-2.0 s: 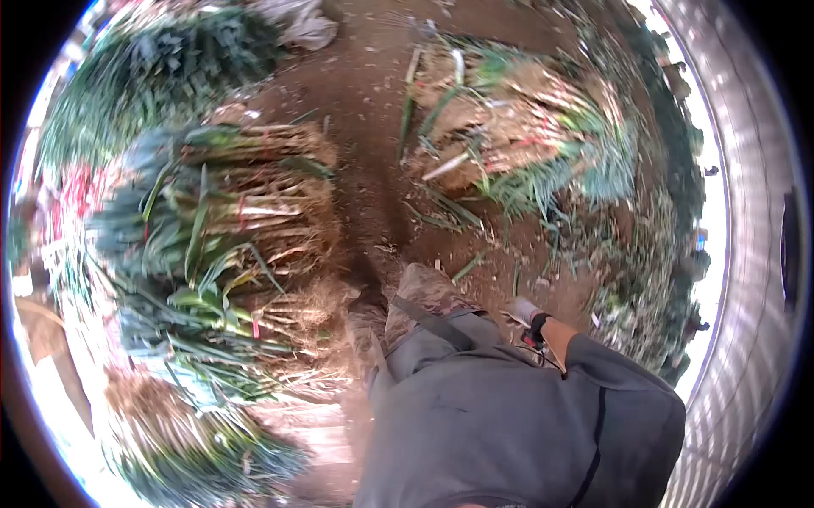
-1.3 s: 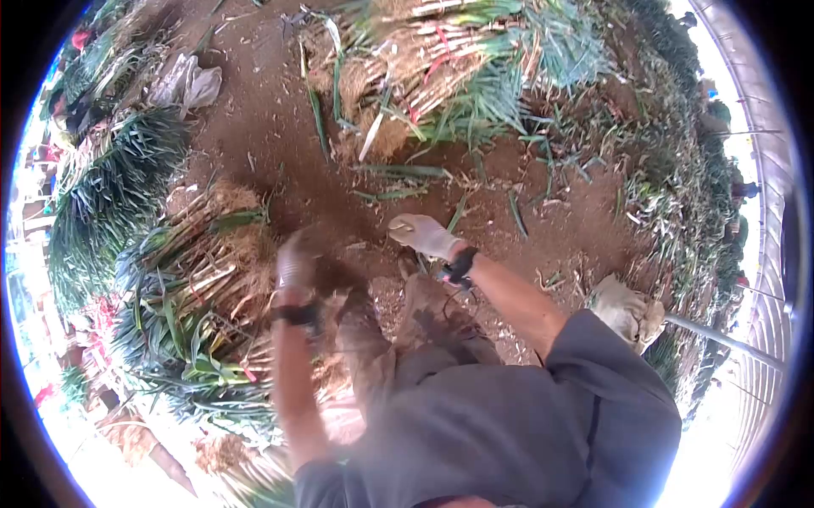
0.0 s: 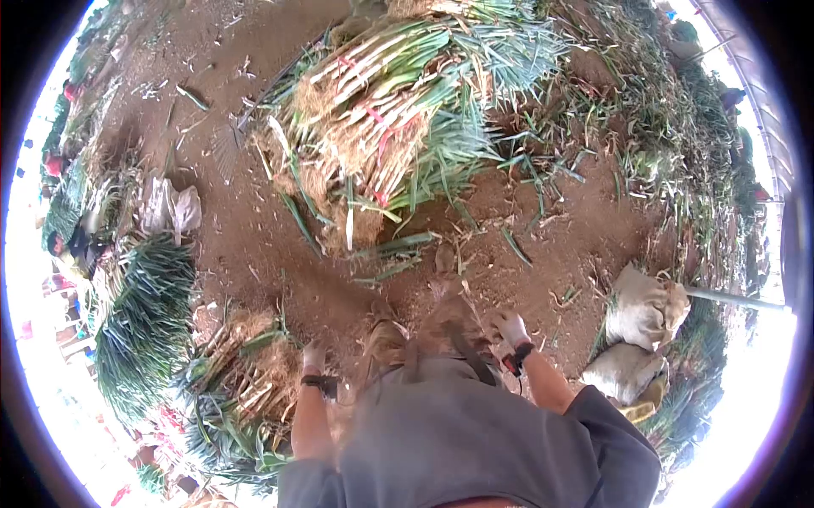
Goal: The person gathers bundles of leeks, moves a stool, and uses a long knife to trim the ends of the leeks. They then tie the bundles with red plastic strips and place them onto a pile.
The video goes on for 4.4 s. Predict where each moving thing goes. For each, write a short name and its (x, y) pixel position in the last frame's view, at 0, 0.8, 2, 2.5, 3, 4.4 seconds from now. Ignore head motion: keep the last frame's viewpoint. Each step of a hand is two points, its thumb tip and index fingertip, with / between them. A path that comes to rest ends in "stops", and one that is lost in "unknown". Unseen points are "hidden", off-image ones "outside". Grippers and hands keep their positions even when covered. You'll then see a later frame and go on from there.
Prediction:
left hand: (327, 337)/(328, 337) (410, 251)/(403, 248) (382, 307)/(371, 298) (376, 309)/(370, 297) (393, 309)/(382, 303) (398, 247)/(399, 249)
right hand: (491, 316)/(492, 323) (520, 186)/(519, 192) (406, 189)/(417, 185) (401, 258)/(409, 260) (422, 226)/(429, 221) (383, 219)/(384, 216)

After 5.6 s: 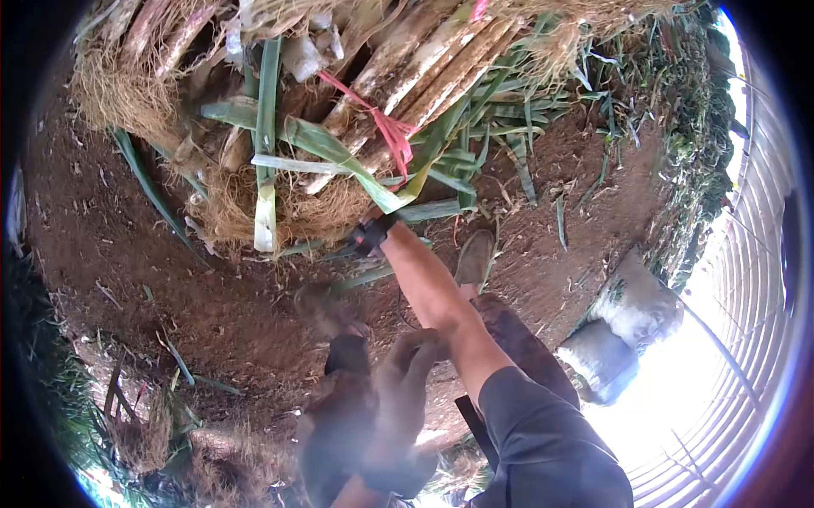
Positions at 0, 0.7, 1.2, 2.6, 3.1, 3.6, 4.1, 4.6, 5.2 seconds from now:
bundle of leeks tied with a red strip: hidden hidden (455, 221) (615, 232) (650, 356) outside outside outside outside
left hand: (432, 346)/(440, 337) (408, 348)/(420, 339) (480, 358)/(438, 334) (601, 272)/(543, 224) (642, 396)/(611, 358) outside outside outside outside
right hand: (350, 175)/(359, 165) (332, 204)/(344, 190) (453, 248)/(472, 220) (628, 310)/(619, 305) (645, 418)/(635, 414) outside outside outside outside/(431, 507)

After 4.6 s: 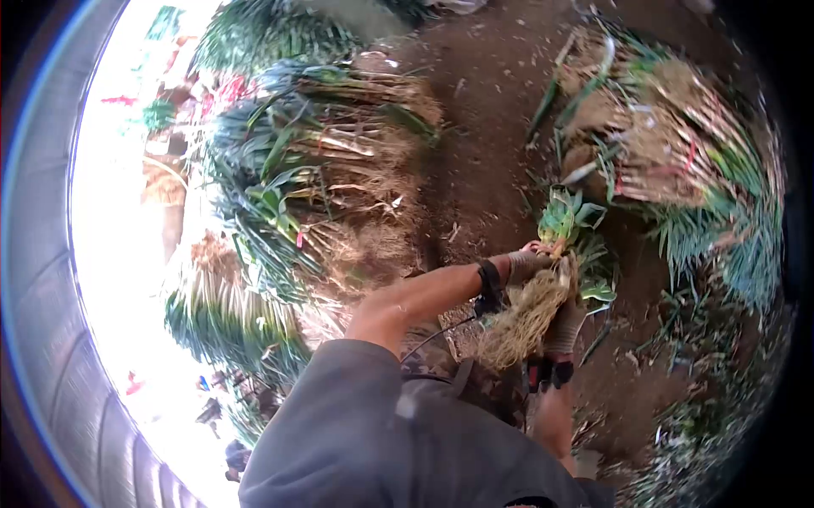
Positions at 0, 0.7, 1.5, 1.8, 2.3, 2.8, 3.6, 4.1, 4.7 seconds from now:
bundle of leeks tied with a red strip: (555, 258) (488, 263) (496, 245) (505, 250) (500, 257) (492, 252) (305, 124) (284, 118) (310, 121)
left hand: (556, 265)/(554, 261) (472, 269)/(477, 268) (478, 256)/(474, 257) (485, 263)/(483, 260) (491, 261)/(487, 262) (479, 271)/(473, 264) (224, 176)/(232, 149) (303, 143)/(296, 140) (345, 209)/(343, 210)
right hand: (569, 283)/(563, 278) (488, 282)/(496, 283) (499, 260)/(512, 259) (507, 259)/(521, 257) (506, 271)/(519, 281) (503, 272)/(494, 271) (314, 145)/(321, 141) (271, 118)/(289, 101) (321, 120)/(331, 106)

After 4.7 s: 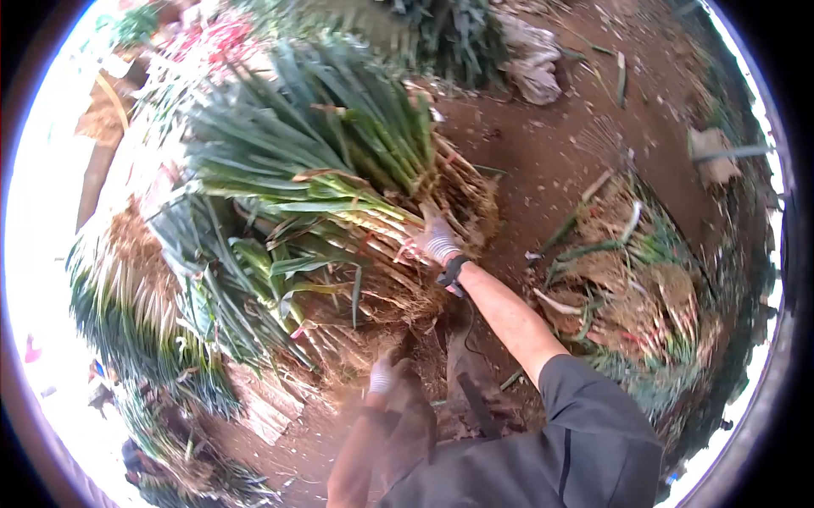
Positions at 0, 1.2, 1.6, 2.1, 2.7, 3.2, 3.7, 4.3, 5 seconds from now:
bundle of leeks tied with a red strip: (362, 188) (384, 199) stops
left hand: (408, 358)/(395, 347) (340, 426)/(344, 424) (377, 418)/(385, 408) (365, 415)/(367, 411) (363, 412)/(368, 410) (388, 409)/(392, 403) (482, 385)/(477, 379) (569, 341)/(562, 336) (636, 375)/(632, 367)
right hand: (407, 227)/(420, 205) (477, 489)/(471, 489) (482, 494)/(481, 491) (495, 493)/(488, 493) (493, 492)/(493, 490) (488, 478)/(484, 475) (550, 461)/(545, 456) (571, 454)/(569, 455) (579, 483)/(575, 483)

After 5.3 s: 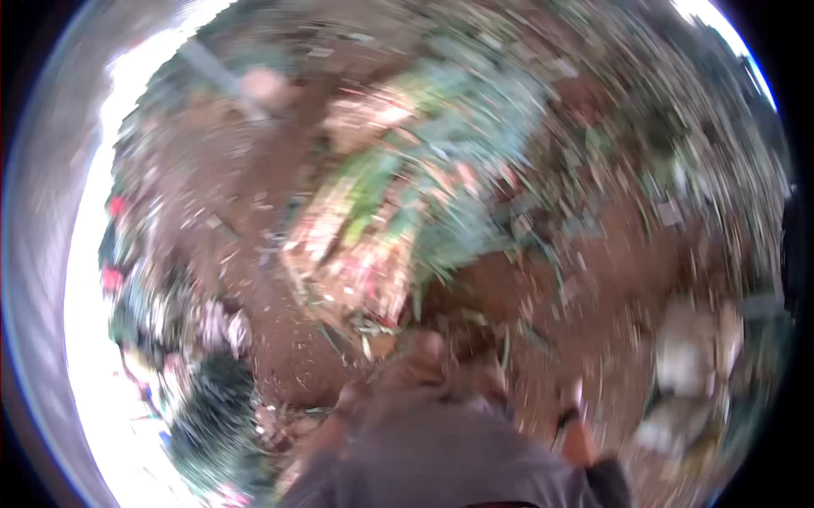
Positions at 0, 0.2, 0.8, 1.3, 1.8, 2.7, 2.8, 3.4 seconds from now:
left hand: (376, 387)/(375, 385) (389, 373)/(388, 377) (420, 187)/(418, 194) (511, 189)/(507, 190) (539, 148)/(535, 149) (572, 54)/(570, 57) (575, 50)/(574, 54) (576, 44)/(574, 47)
right hand: (562, 364)/(560, 366) (585, 322)/(583, 324) (593, 276)/(589, 283) (654, 211)/(652, 215) (661, 130)/(659, 135) (640, 109)/(637, 114) (653, 113)/(651, 116) (670, 63)/(670, 67)

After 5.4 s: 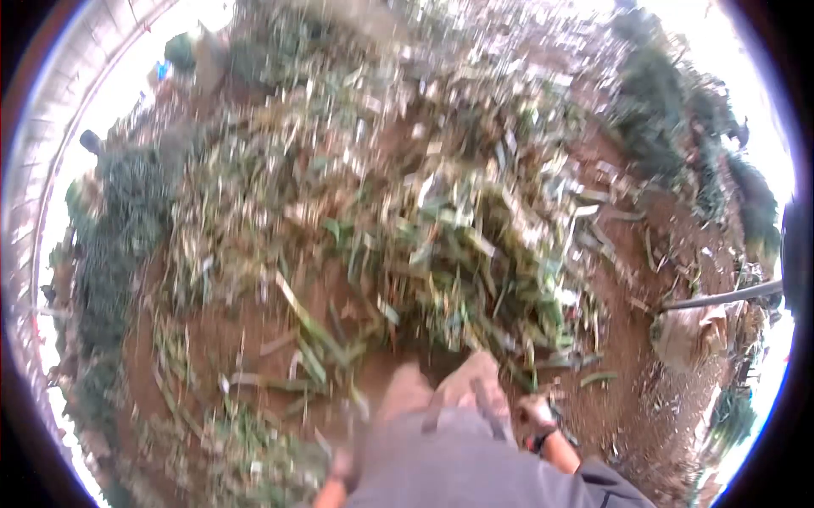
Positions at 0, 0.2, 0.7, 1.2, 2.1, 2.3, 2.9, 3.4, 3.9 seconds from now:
left hand: (359, 451)/(356, 450) (337, 449)/(337, 447) (341, 384)/(341, 382) (423, 416)/(420, 413) (601, 432)/(599, 430) (647, 402)/(646, 400) (663, 486)/(662, 484) (648, 490)/(647, 488) (658, 504)/(657, 502)
right hand: (521, 404)/(519, 407) (495, 412)/(492, 413) (491, 442)/(491, 443) (540, 472)/(530, 476) outside outside outside outside outside

